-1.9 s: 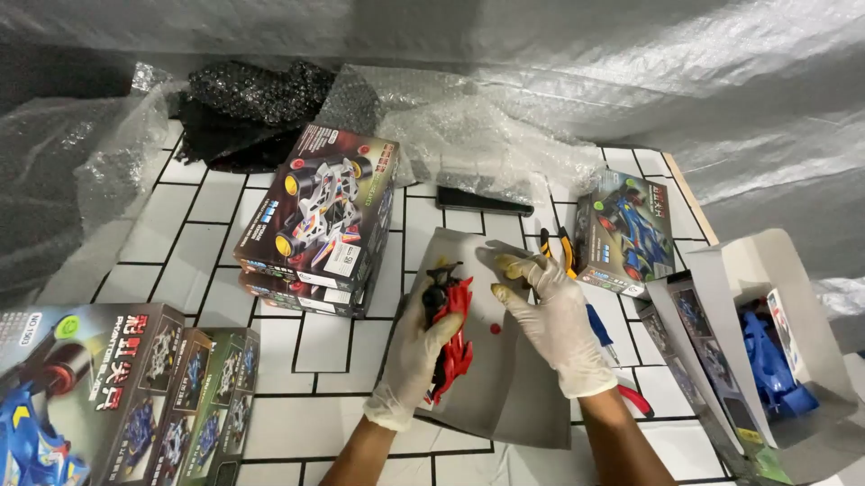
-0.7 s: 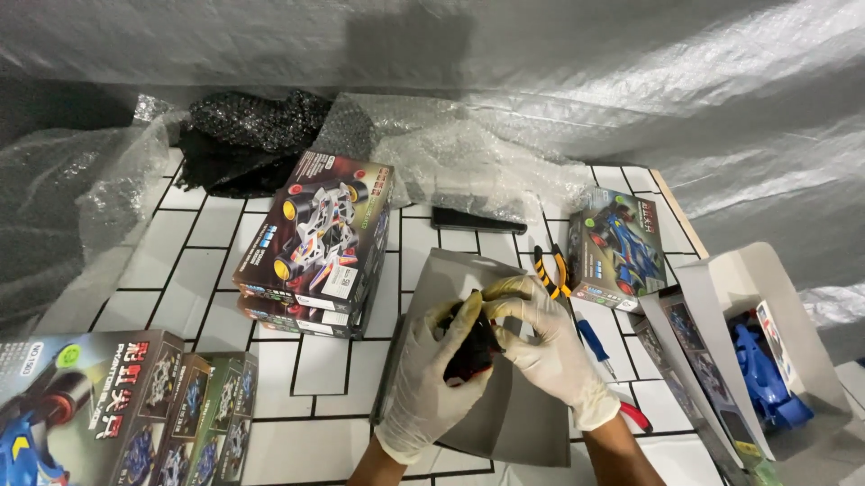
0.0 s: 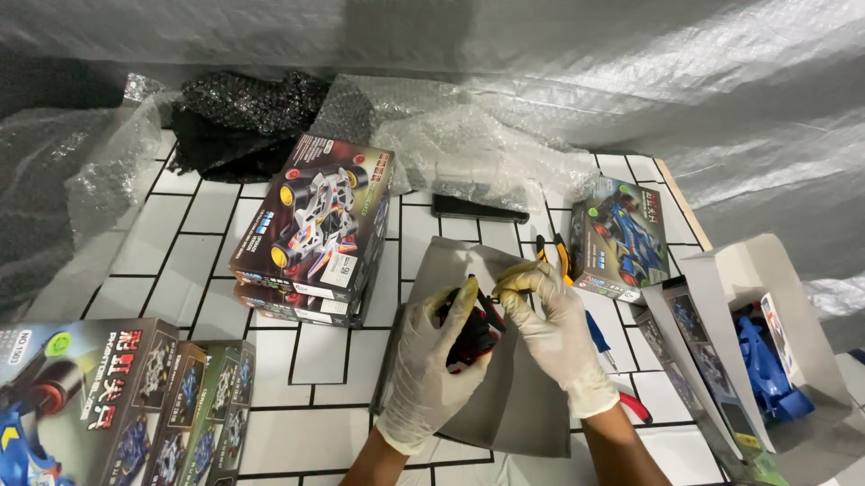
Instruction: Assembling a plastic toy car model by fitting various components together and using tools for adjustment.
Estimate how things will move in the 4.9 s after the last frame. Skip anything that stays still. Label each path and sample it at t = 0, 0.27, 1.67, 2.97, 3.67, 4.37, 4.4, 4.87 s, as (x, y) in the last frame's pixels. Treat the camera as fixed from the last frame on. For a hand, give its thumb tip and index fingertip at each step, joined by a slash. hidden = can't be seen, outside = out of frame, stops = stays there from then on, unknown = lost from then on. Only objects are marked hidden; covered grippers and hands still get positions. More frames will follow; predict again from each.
red toy car body shell: (478, 354) (468, 348) (416, 332) stops
black toy car chassis: (472, 332) (456, 325) (406, 347) (394, 343) stops
left hand: (484, 346)/(472, 285) (485, 339)/(446, 275) (360, 296)/(401, 281) (380, 305)/(384, 283) (388, 299)/(387, 279) (387, 296)/(383, 276) (388, 297)/(385, 278) (383, 301)/(375, 283)
right hand: (504, 297)/(501, 295) (502, 294)/(486, 289) (461, 335)/(464, 319) (458, 340)/(466, 334) (467, 337)/(466, 338) (456, 347)/(459, 327) (455, 348)/(458, 330) (461, 332)/(464, 319)

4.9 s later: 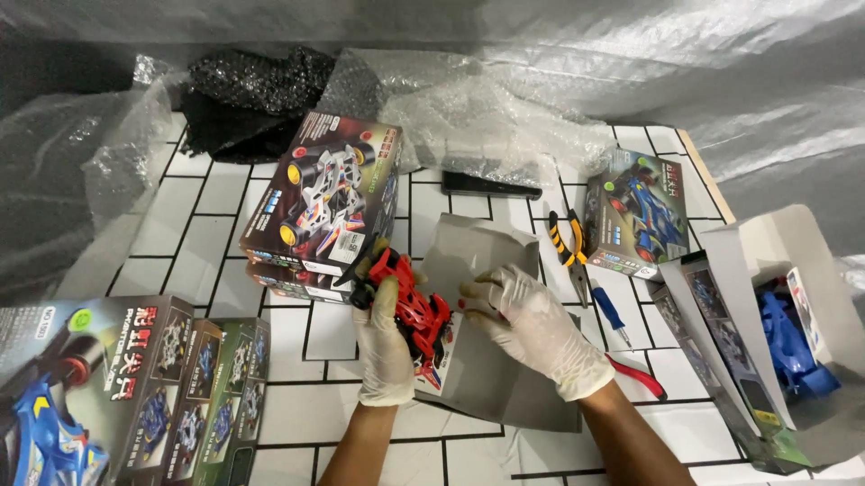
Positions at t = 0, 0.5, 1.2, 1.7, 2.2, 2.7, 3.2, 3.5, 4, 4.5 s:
red toy car body shell: (416, 309) (452, 252) (448, 262) (444, 261) (446, 262) (440, 262) (440, 261) (446, 264) (456, 261) (426, 262)
black toy car chassis: (401, 320) (412, 238) (412, 245) (405, 242) (406, 250) (400, 248) (399, 251) (427, 264) (436, 268) (417, 276)
left hand: (386, 280)/(378, 262) (441, 226)/(419, 203) (441, 232)/(418, 213) (436, 229)/(419, 212) (436, 236)/(397, 208) (433, 233)/(392, 209) (429, 230)/(392, 207) (423, 226)/(427, 208) (446, 240)/(427, 203) (362, 237)/(415, 210)
right hand: (466, 311)/(468, 297) (467, 307)/(469, 310) (467, 315)/(470, 315) (453, 323)/(459, 317) (460, 313)/(473, 318) (466, 314)/(468, 305) (458, 315)/(463, 303) (451, 329)/(478, 241) (454, 310)/(473, 247) (480, 289)/(479, 262)

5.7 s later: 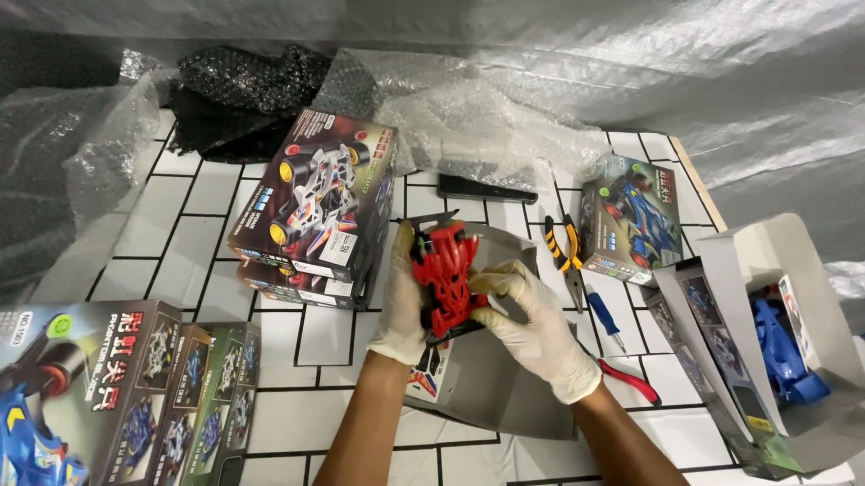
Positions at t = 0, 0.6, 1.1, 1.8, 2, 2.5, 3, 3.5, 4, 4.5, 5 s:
red toy car body shell: (449, 278) (480, 280) (485, 326) (485, 326) (475, 327) (482, 284) (453, 357) stops
black toy car chassis: (439, 294) (422, 269) (444, 275) (419, 269) (417, 266) (415, 267) (420, 270) (466, 230) (453, 261) (441, 275) (435, 293)
left hand: (398, 218)/(454, 224) (370, 234)/(419, 206) (401, 235)/(454, 214) (354, 237)/(409, 207) (352, 239)/(408, 205) (358, 252)/(372, 231) (359, 244)/(389, 222) (503, 270)/(500, 256) (471, 306)/(475, 304) (473, 320)/(477, 298) (448, 350)/(442, 349)
right hand: (468, 309)/(477, 292) (499, 279)/(504, 278) (492, 273)/(497, 276) (477, 304)/(492, 275) (472, 315)/(483, 294) (486, 318)/(491, 284) (458, 300)/(451, 265) (486, 271)/(495, 258) (479, 307)/(473, 298) (487, 304)/(467, 295) (481, 329)/(469, 310)

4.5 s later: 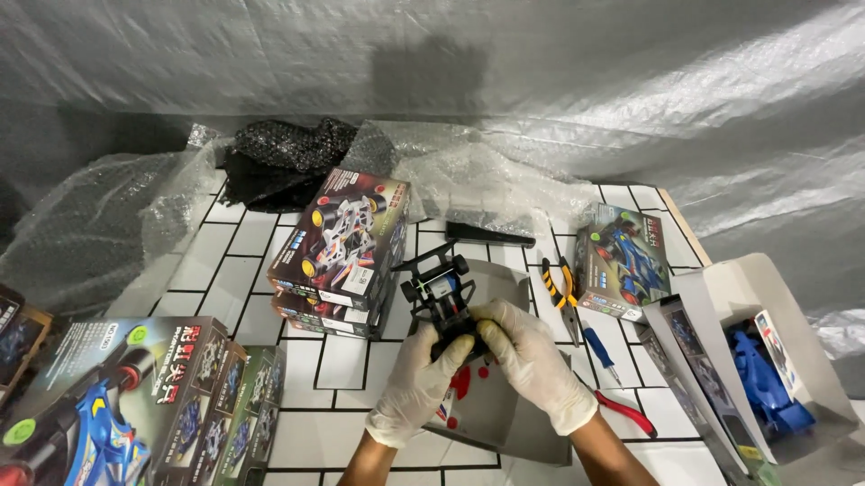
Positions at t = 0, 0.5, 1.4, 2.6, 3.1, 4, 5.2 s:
black toy car chassis: (446, 302) (441, 320) (454, 323) (455, 317) (454, 324) (463, 315) (468, 314)
left hand: (471, 339)/(478, 324) (452, 371)/(447, 371) (470, 369)/(466, 361) (475, 356)/(482, 338) (474, 368)/(485, 342) (448, 344)/(448, 323) (455, 351)/(452, 347)
right hand: (484, 327)/(469, 321) (480, 350)/(471, 335) (508, 302)/(492, 302) (478, 350)/(485, 347) (480, 355)/(480, 350) (479, 336)/(493, 317) (470, 349)/(469, 333)

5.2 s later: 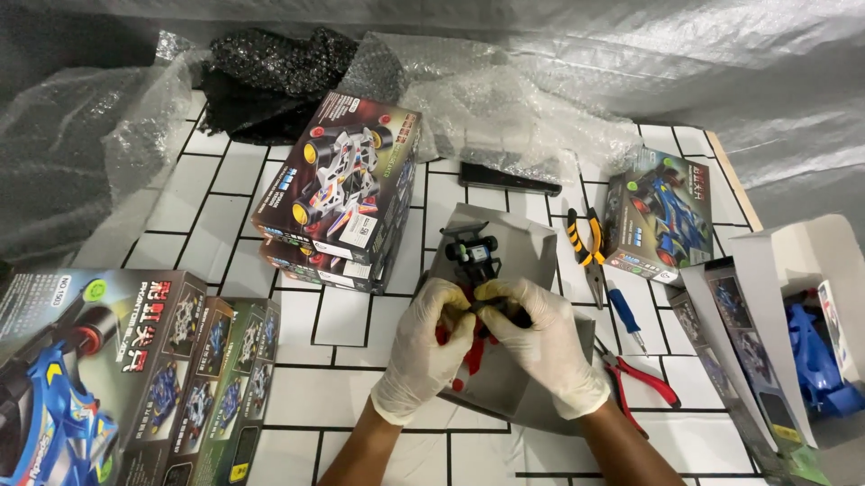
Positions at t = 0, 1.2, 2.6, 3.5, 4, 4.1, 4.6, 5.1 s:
small black wheel with axle: (450, 320) (434, 318) (470, 317) (435, 398) (383, 405) (404, 383) hidden hidden
left hand: (467, 314)/(463, 310) (443, 301)/(447, 295) (492, 324)/(469, 288) (450, 394)/(448, 384) (406, 396)/(383, 389) (427, 392)/(400, 364) (495, 364)/(474, 343) (498, 374)/(474, 368)
right hand: (483, 311)/(483, 294) (479, 304)/(476, 288) (493, 326)/(466, 307) (465, 383)/(462, 384) (513, 320)/(503, 315) (509, 344)/(509, 325) (523, 346)/(489, 346) (515, 363)/(497, 376)

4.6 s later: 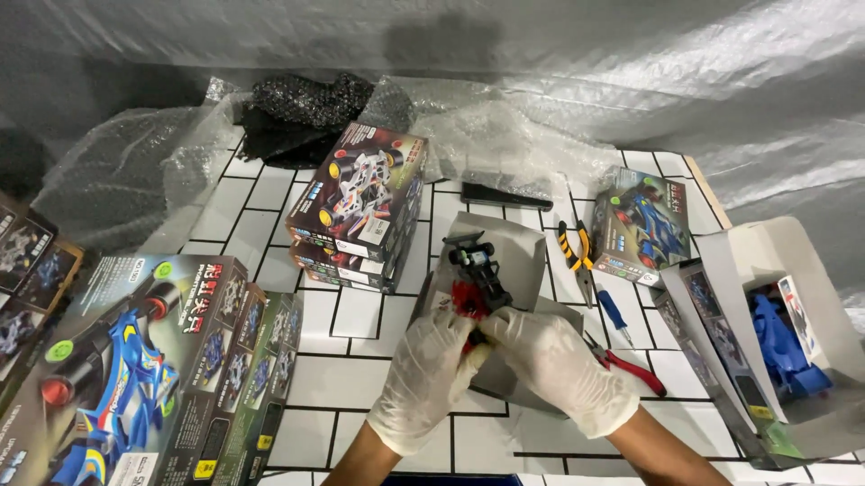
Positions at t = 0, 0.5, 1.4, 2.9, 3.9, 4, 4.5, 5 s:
black toy car chassis: (478, 275) (478, 275) (478, 275) (467, 304) (451, 305) (448, 307) (478, 322) (477, 322)
left hand: (489, 344)/(471, 327) (493, 356)/(471, 351) (450, 330)/(415, 312) (432, 302)/(462, 289) (451, 315)/(459, 310) (450, 314)/(456, 312) (465, 279)/(451, 264) (502, 319)/(497, 292)
right hand: (514, 328)/(483, 327) (506, 341)/(490, 352) (526, 256)/(514, 246) (471, 331)/(483, 285) (472, 326)/(459, 301) (492, 319)/(460, 306) (501, 305)/(508, 283) (502, 314)/(503, 304)

